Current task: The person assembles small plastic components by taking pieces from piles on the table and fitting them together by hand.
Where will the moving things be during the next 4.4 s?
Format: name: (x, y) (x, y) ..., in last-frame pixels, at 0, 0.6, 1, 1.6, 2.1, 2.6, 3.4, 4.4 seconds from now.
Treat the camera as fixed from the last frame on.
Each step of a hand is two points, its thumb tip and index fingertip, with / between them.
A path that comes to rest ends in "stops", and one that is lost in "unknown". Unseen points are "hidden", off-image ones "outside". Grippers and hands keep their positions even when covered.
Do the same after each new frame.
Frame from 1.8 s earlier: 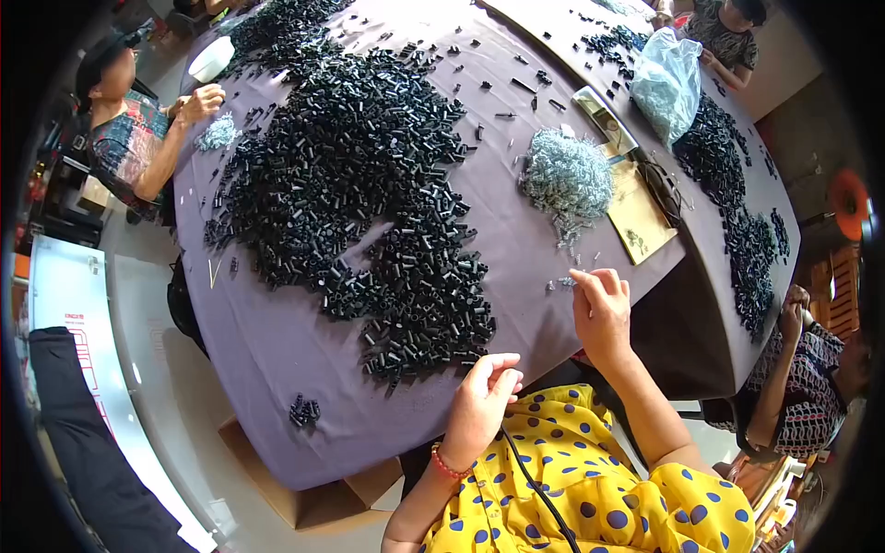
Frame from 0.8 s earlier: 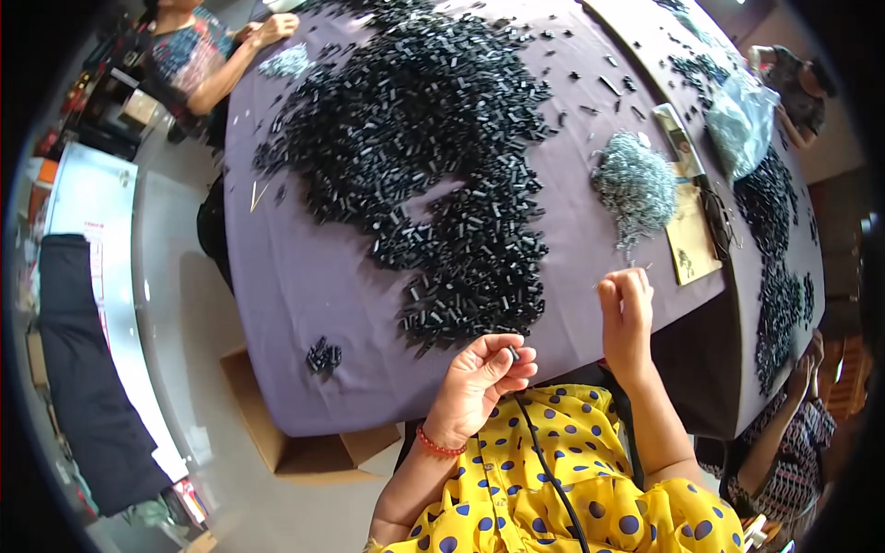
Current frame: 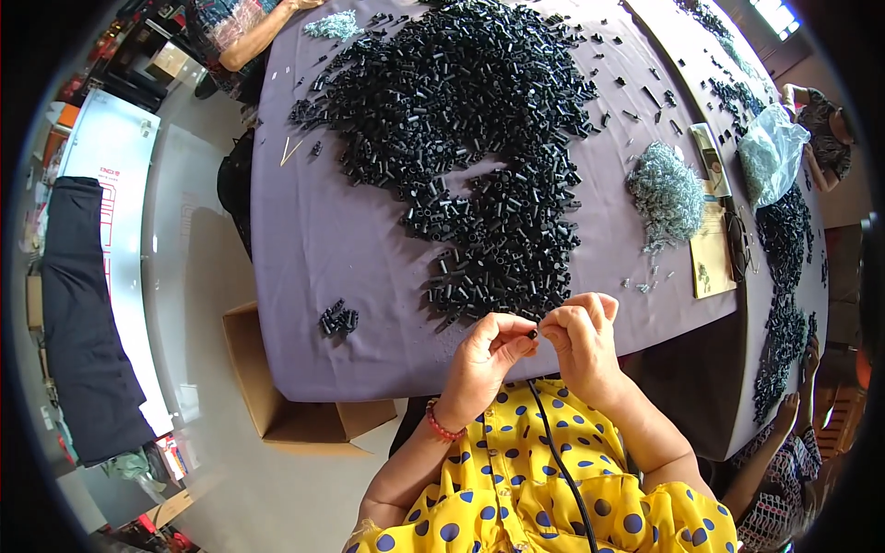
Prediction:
small black plastic clip half: (532, 333) (531, 335) (511, 335) (508, 347) (498, 346) (495, 354) hidden (507, 358)
left hand: (527, 340)/(530, 324) (525, 337)/(526, 315) (504, 336)/(511, 320) (499, 344)/(512, 334) (488, 342)/(503, 329) (486, 348)/(500, 323) unknown
right hand: (545, 327)/(548, 322) (540, 333)/(537, 324) (543, 302)/(528, 270) (558, 277)/(540, 244) (548, 348)/(533, 306) (596, 279)/(600, 261) (568, 282)/(544, 247) (558, 280)/(528, 241)

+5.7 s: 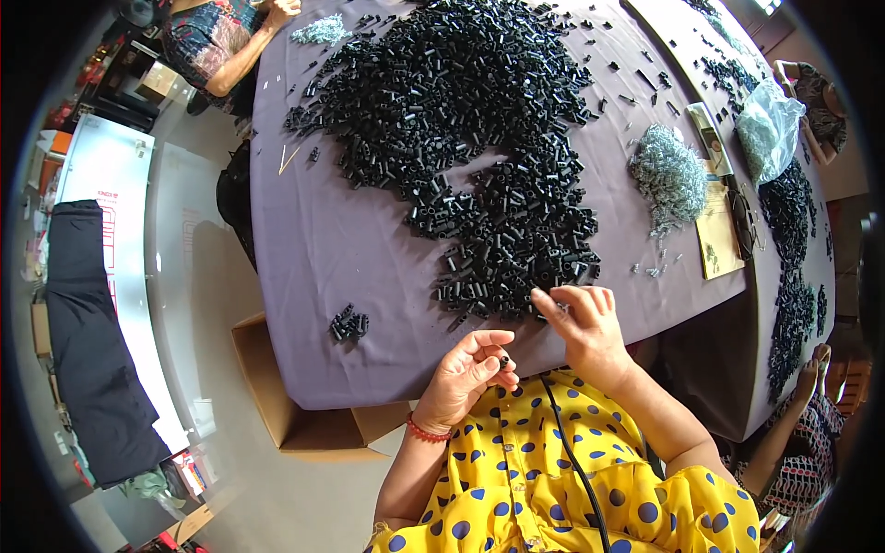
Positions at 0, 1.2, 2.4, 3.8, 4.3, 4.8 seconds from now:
small black plastic clip half: (503, 362) (493, 367) (468, 364) (512, 346) (509, 339) (508, 336)
small black plastic clip half: hidden hidden (520, 311) (529, 331) (521, 334) (513, 335)
left hand: (495, 358)/(507, 335) (485, 364)/(496, 338) (458, 363)/(468, 335) (504, 347)/(507, 321) (499, 338)/(506, 320) (498, 336)/(500, 316)
right hand: (563, 328)/(540, 292) (574, 315)/(552, 279) (528, 327)/(523, 311) (539, 319)/(527, 326) (533, 325)/(526, 324) (521, 335)/(518, 330)

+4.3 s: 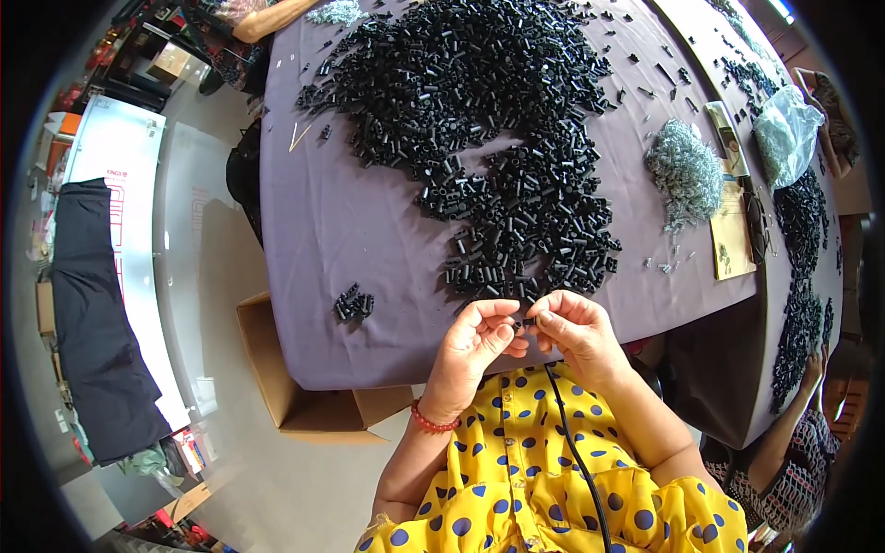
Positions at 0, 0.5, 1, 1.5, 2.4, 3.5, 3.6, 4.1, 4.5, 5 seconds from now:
small black plastic clip half: (517, 326) (516, 324) (509, 323) (516, 331) (520, 337) stops
right hand: (542, 314)/(535, 312) (530, 323)/(527, 318) (535, 323)/(526, 311) (540, 320)/(534, 307) (535, 324)/(525, 315) (534, 330)/(527, 319) (535, 331)/(529, 320) (535, 336)/(533, 331) stops

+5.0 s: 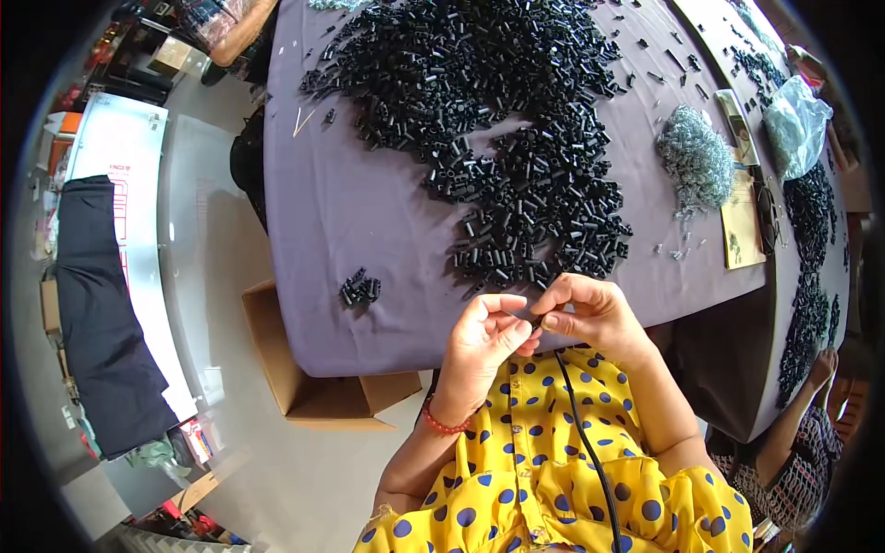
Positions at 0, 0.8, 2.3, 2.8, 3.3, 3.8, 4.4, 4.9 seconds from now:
small black plastic clip half: (538, 321) (531, 314) (538, 323) (543, 313) (548, 303) (545, 310) (546, 312) (541, 316)
right hand: (543, 321)/(538, 313) (526, 335)/(529, 299) (540, 316)/(534, 315) (540, 318)/(539, 312) (556, 295)/(547, 294) (556, 296)/(545, 296) (556, 299)/(544, 300) (548, 306)/(538, 307)

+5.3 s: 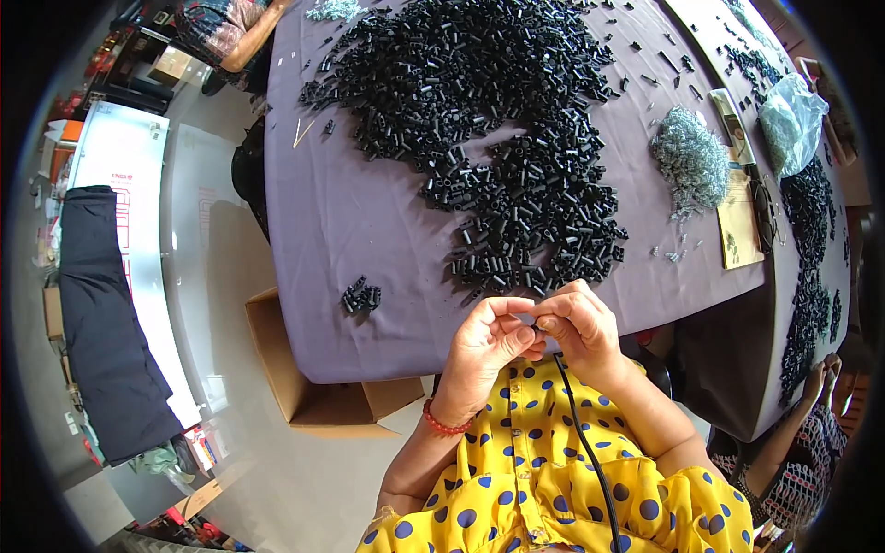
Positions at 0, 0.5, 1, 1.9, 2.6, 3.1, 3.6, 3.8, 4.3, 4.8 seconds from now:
small black plastic clip half: (535, 329) (534, 330) (533, 321) (529, 315) (528, 332) (529, 325) (456, 306) (427, 298) (363, 281) hidden
small black plastic clip half: (538, 325) (537, 326) (536, 316) (530, 312) (531, 330) (532, 322) (458, 304) (430, 297) (366, 280) hidden
left hand: (526, 326)/(528, 305) (524, 327)/(526, 307) (522, 317)/(522, 300) (517, 313)/(520, 294) (515, 322)/(525, 299) (517, 319)/(526, 297) (516, 321)/(517, 297) (420, 300)/(394, 281) (375, 291)/(359, 279) (492, 295)/(481, 294)
right hand: (538, 320)/(540, 311) (538, 323)/(537, 314) (536, 330)/(532, 307) (524, 336)/(526, 294) (518, 350)/(523, 316) (521, 343)/(527, 303) (520, 347)/(525, 304) (543, 327)/(533, 300) (551, 327)/(539, 317) (542, 303)/(545, 284)

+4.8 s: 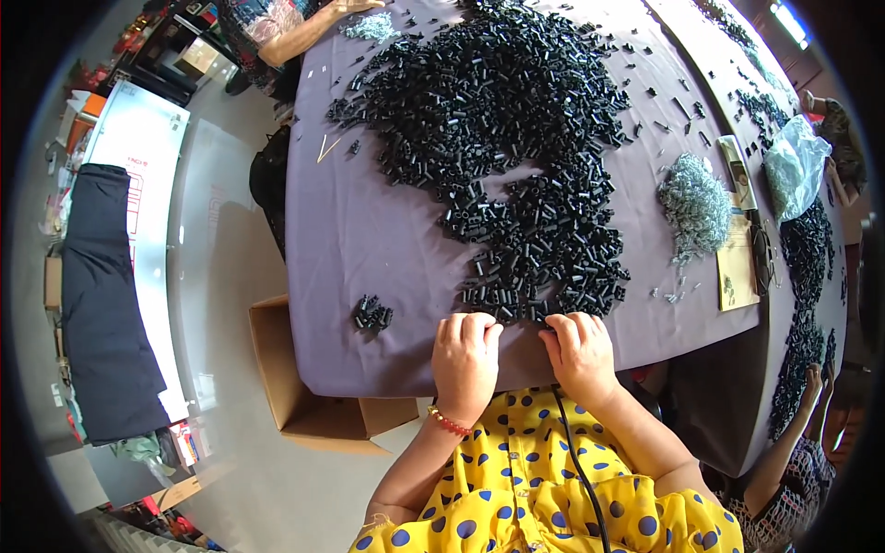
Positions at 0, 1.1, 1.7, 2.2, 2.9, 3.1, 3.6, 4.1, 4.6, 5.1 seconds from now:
small black plastic clip half: hidden (539, 317) (544, 344) (558, 346) (577, 350) (567, 348) (549, 348) stops
tiny metal spring: hidden hidden hidden hidden hidden (640, 299) (580, 325) (559, 333) (551, 338) (545, 341)
left hand: (499, 324)/(489, 322) (528, 316)/(539, 305) (544, 349)/(548, 335) (577, 359)/(576, 347) (581, 355)/(583, 343) (567, 352)/(574, 340) (538, 344)/(550, 332) (535, 338)/(550, 325) (544, 344)/(555, 324) (542, 343)/(555, 325)
right hand: (545, 335)/(550, 317) (541, 317)/(543, 305) (658, 300)/(665, 292) (650, 306)/(654, 305) (657, 299)/(658, 288) (656, 308)/(647, 290) (592, 329)/(592, 323) (565, 334)/(566, 333) (561, 339)/(565, 335) (559, 352)/(553, 341)

